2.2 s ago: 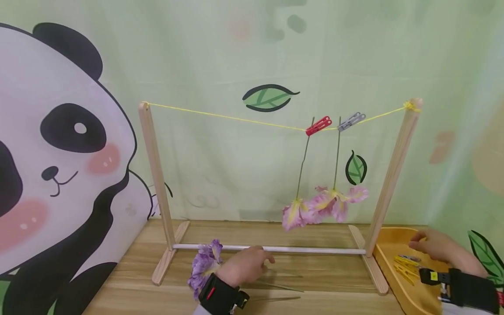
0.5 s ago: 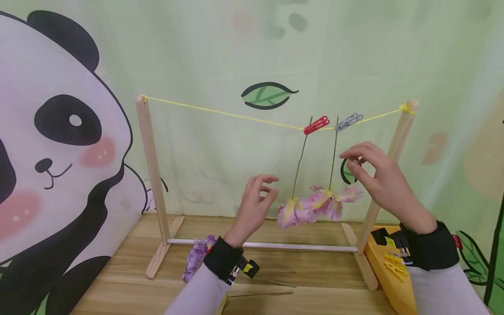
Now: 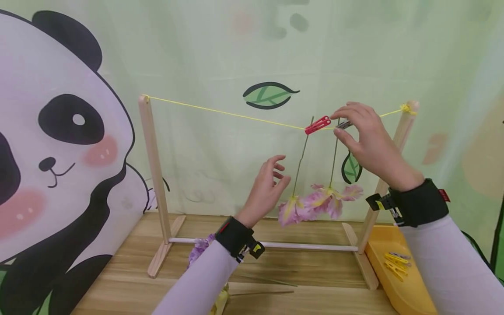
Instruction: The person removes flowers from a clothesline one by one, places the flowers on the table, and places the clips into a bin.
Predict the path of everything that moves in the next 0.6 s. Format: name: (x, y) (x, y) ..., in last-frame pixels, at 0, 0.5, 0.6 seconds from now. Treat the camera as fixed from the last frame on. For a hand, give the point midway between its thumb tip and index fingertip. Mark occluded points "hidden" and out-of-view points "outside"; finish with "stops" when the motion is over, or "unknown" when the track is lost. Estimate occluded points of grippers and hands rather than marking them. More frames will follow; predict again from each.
left hand: (282, 165) (295, 163) unknown
right hand: (322, 128) (312, 123) unknown

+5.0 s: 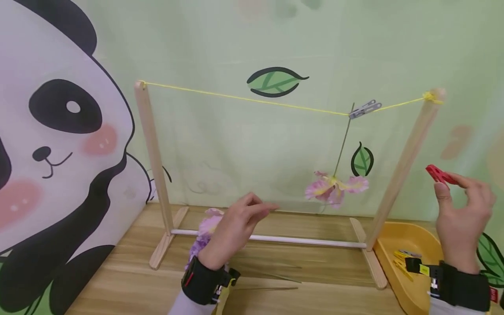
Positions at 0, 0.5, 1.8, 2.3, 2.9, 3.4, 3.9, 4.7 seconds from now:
red clothespin: (439, 175) (429, 198) hidden (408, 234) (397, 258) stops
pink flower with stem: (213, 222) (197, 237) (204, 233) (212, 229) (222, 224) (236, 220) stops
left hand: (269, 207) (256, 237) (247, 240) (248, 243) (253, 241) (256, 240) (266, 230) (286, 185)
right hand: (424, 177) (415, 196) unknown

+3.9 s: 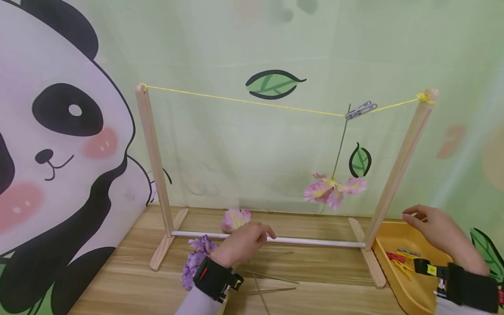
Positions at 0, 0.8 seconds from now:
left hand: (266, 230) (285, 186)
right hand: (387, 210) (368, 163)

